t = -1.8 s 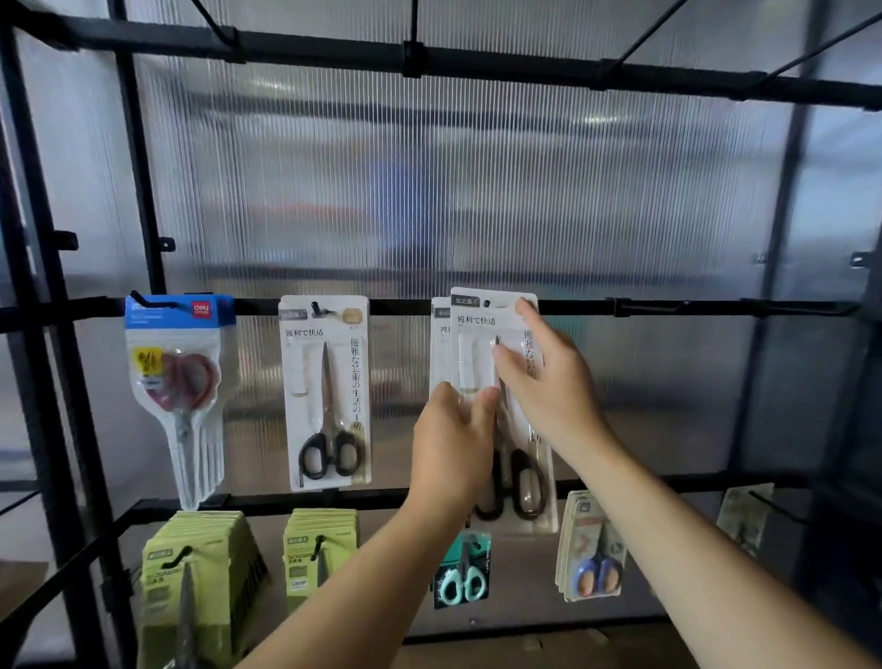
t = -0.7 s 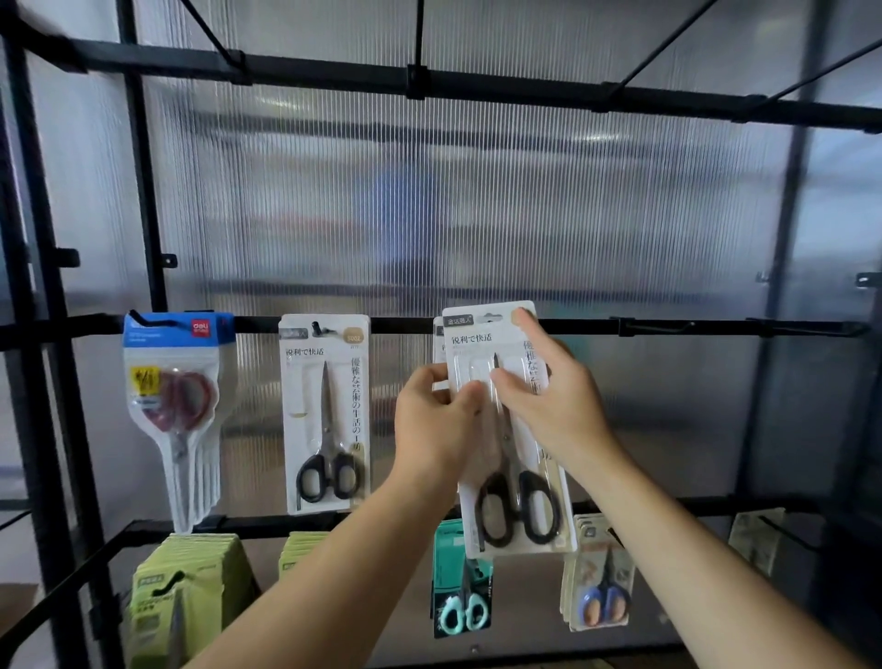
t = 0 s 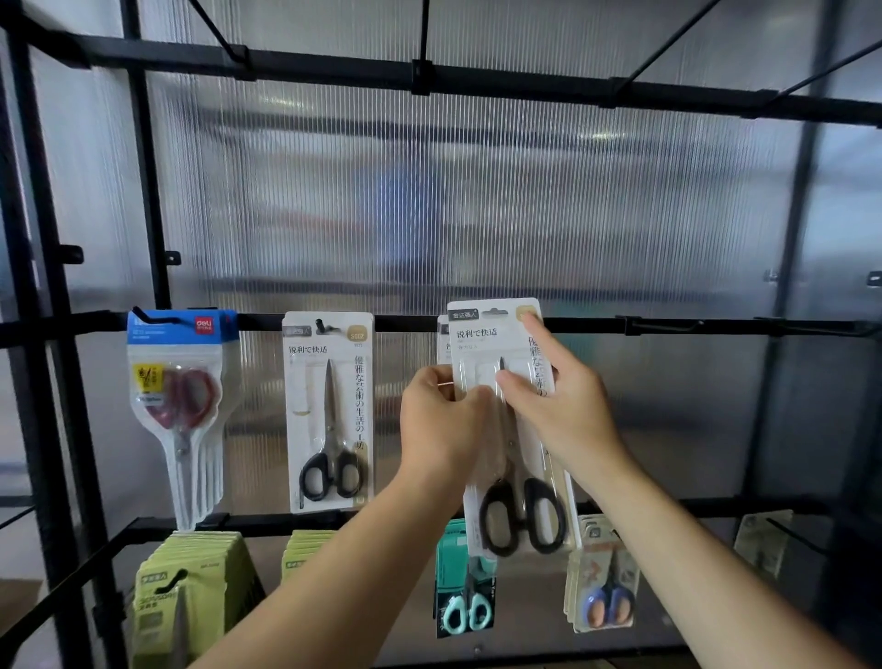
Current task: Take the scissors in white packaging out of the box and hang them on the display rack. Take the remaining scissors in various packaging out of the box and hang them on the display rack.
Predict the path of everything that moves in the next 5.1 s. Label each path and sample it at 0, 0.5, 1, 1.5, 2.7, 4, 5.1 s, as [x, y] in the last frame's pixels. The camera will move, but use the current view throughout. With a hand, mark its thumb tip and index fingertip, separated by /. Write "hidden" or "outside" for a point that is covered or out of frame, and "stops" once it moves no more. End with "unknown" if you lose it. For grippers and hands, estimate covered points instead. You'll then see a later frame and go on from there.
black scissors on white card: [507, 428] [510, 441] [509, 438] [496, 425] [472, 401] stops
left hand: [481, 388]/[475, 379] [479, 381]/[476, 390] [483, 380]/[467, 394] [469, 385]/[454, 378] [444, 529]/[438, 525] outside outside
right hand: [501, 376]/[521, 313] [499, 370]/[528, 310] [497, 370]/[523, 313] [486, 368]/[507, 319] [491, 482]/[542, 422] outside outside

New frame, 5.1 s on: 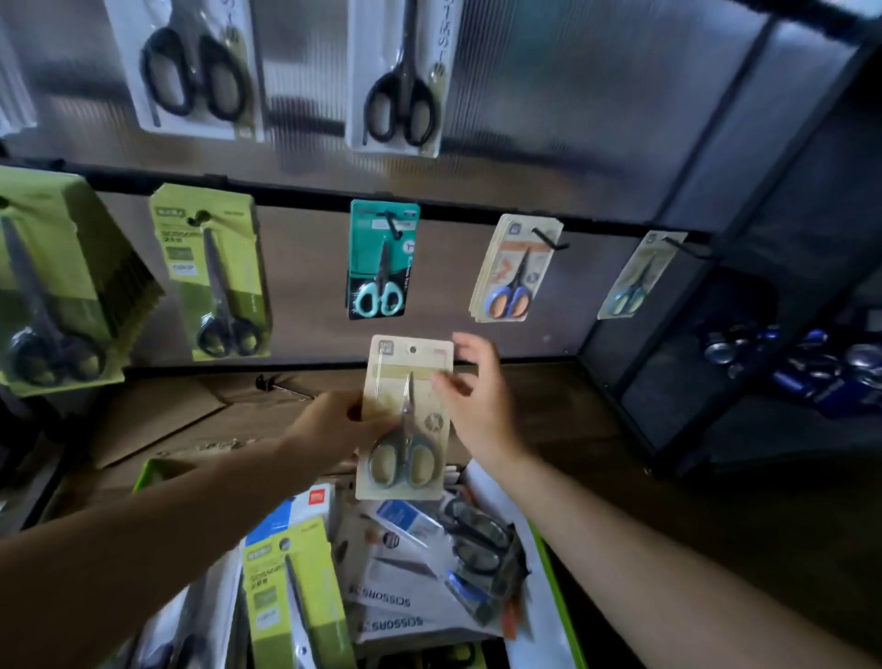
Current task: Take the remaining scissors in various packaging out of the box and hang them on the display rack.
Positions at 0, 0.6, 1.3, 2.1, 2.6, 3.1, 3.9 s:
small gray-blue scissors on beige card: [407, 418] [584, 324] [718, 315] [700, 314] [669, 297] [647, 277] [647, 277]
left hand: [401, 420]/[395, 422] [568, 287]/[558, 263] [745, 294]/[723, 253] [741, 298]/[727, 267] [700, 285]/[703, 279] [627, 315]/[622, 261] [389, 484]/[403, 434]
right hand: [431, 377]/[445, 340] [614, 275]/[627, 250] [752, 277]/[755, 253] [737, 273]/[737, 253] [665, 270]/[690, 248] [626, 302]/[663, 281] [414, 524]/[438, 499]

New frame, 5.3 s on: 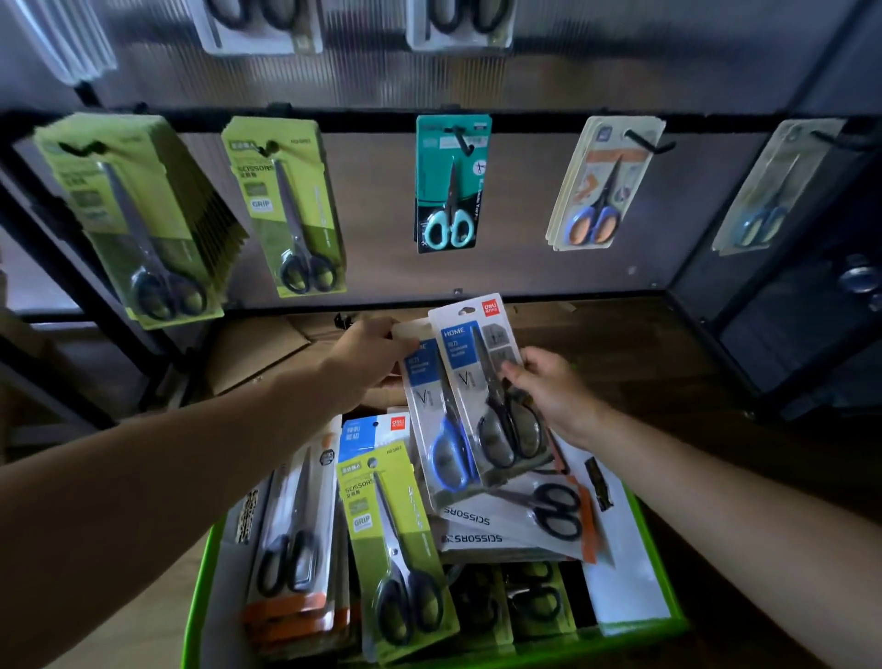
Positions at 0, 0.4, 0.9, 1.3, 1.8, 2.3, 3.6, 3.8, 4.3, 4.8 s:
black scissors in Deli Home pack: [489, 390] [521, 365] [523, 373] [488, 361] [500, 246] outside outside outside hidden hidden
blue scissors in Deli Home pack: [438, 418] [452, 392] [455, 390] [434, 383] [426, 276] [474, 72] outside outside outside outside
left hand: [414, 340]/[419, 338] [424, 312]/[431, 318] [432, 304]/[435, 314] [432, 283]/[443, 302] [453, 214]/[466, 201] outside outside outside outside outside
right hand: [502, 365]/[495, 370] [528, 346]/[518, 344] [530, 349]/[519, 352] [494, 333]/[486, 336] [511, 223]/[507, 225] outside outside outside outside outside

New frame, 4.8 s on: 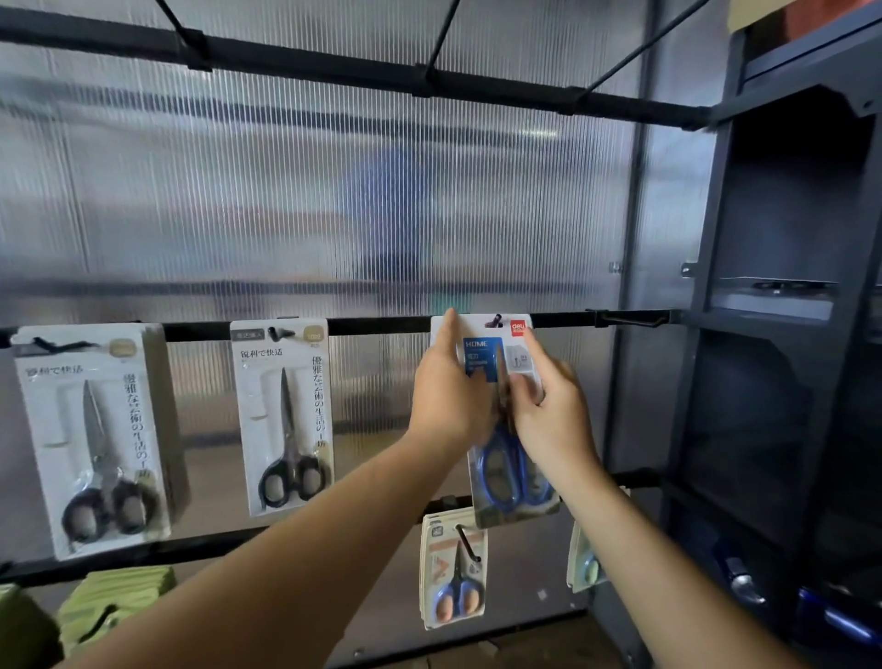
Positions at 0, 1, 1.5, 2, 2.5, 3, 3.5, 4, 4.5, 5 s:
blue scissors in Deli Home pack: [502, 418] [469, 390] stops
left hand: [473, 374]/[452, 306] [408, 576]/[400, 496] outside outside outside outside outside outside outside outside
right hand: [519, 373]/[528, 322] [421, 559]/[451, 490] outside outside outside outside outside outside outside outside

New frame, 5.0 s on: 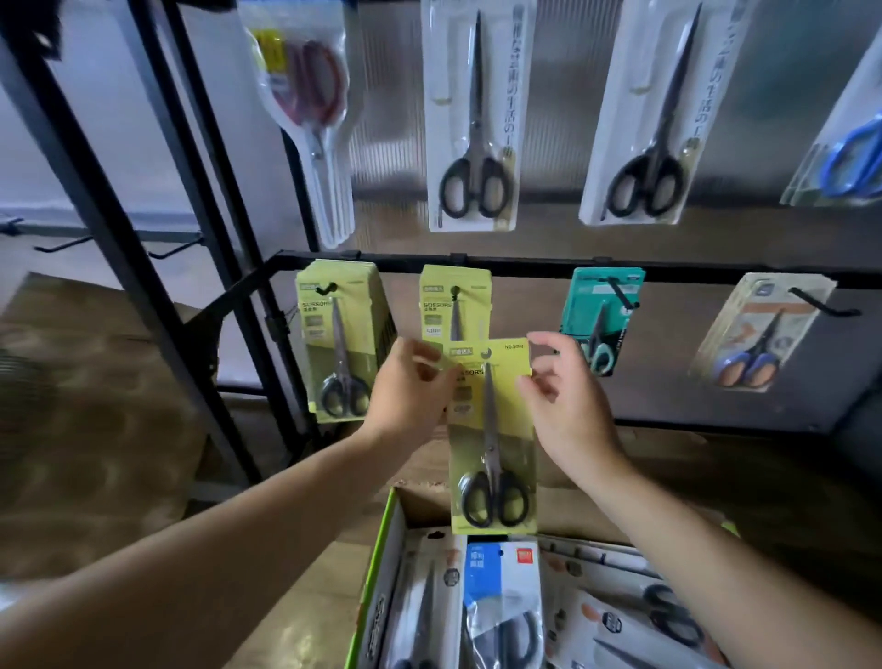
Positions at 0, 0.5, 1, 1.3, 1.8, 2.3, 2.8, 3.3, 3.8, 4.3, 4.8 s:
black scissors on yellow-green card: [491, 435] [454, 374] [457, 347] [453, 337] stops
black scissors on white-and-orange card: [627, 651] [627, 651] [627, 651] [627, 651] outside outside [652, 666] [653, 656] [673, 605] [674, 620] [672, 597]
stack of white-and-orange scissors packs: [620, 596] [620, 596] [620, 596] [620, 596] [620, 596] [620, 596] outside outside outside [635, 625] [628, 611]
left hand: [455, 359]/[441, 356] [403, 334]/[430, 285] [442, 341]/[441, 282] [457, 400]/[458, 357] [580, 617]/[599, 580] outside/[546, 621] outside/[581, 662] outside/[599, 655] [534, 658]/[567, 642] [595, 586]/[599, 560] outside/[604, 632]
right hand: [517, 377]/[526, 339] [481, 320]/[481, 281] [461, 336]/[480, 271] [507, 400]/[515, 338] outside/[619, 628] outside/[612, 618] [616, 668]/[614, 589] [621, 644]/[620, 596] [645, 582]/[635, 572] [649, 590]/[640, 580] [643, 565]/[634, 561]

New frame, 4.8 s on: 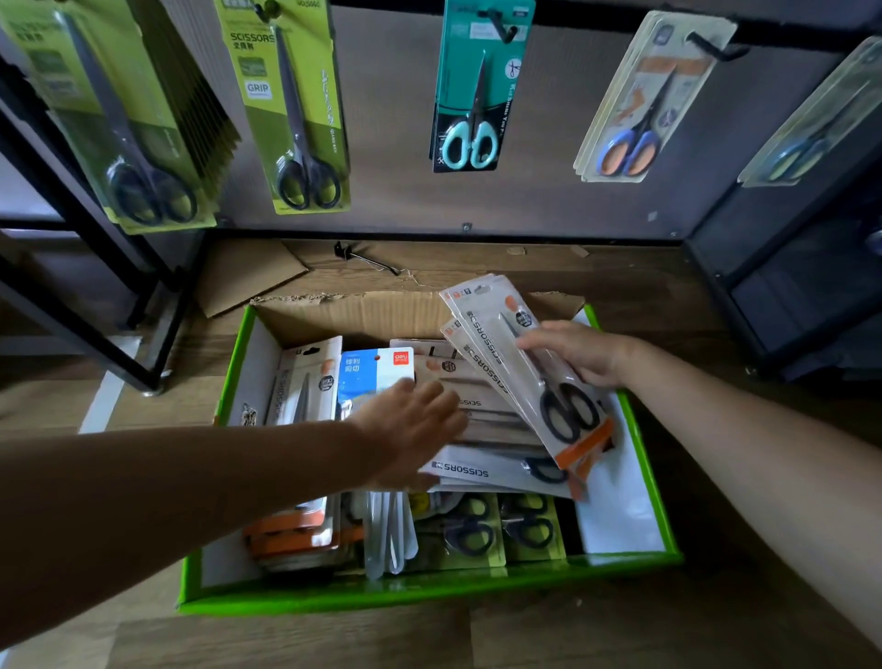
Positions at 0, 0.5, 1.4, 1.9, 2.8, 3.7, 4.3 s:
black scissors on white-and-orange card: [531, 370] [535, 383] [515, 353] [475, 401] [553, 258] [847, 21] hidden
stack of white-and-orange scissors packs: [499, 393] [501, 415] [476, 389] [424, 406] [470, 242] [563, 89] hidden
left hand: [456, 467]/[469, 405] [435, 461]/[459, 424] [404, 308]/[441, 309] [356, 351]/[389, 301] [486, 203]/[500, 224] [631, 3]/[650, 67] unknown
right hand: [509, 349]/[504, 350] [509, 362]/[502, 363] [500, 322]/[481, 350] [464, 383]/[451, 369] [530, 243]/[552, 204] [713, 35]/[670, 46] unknown

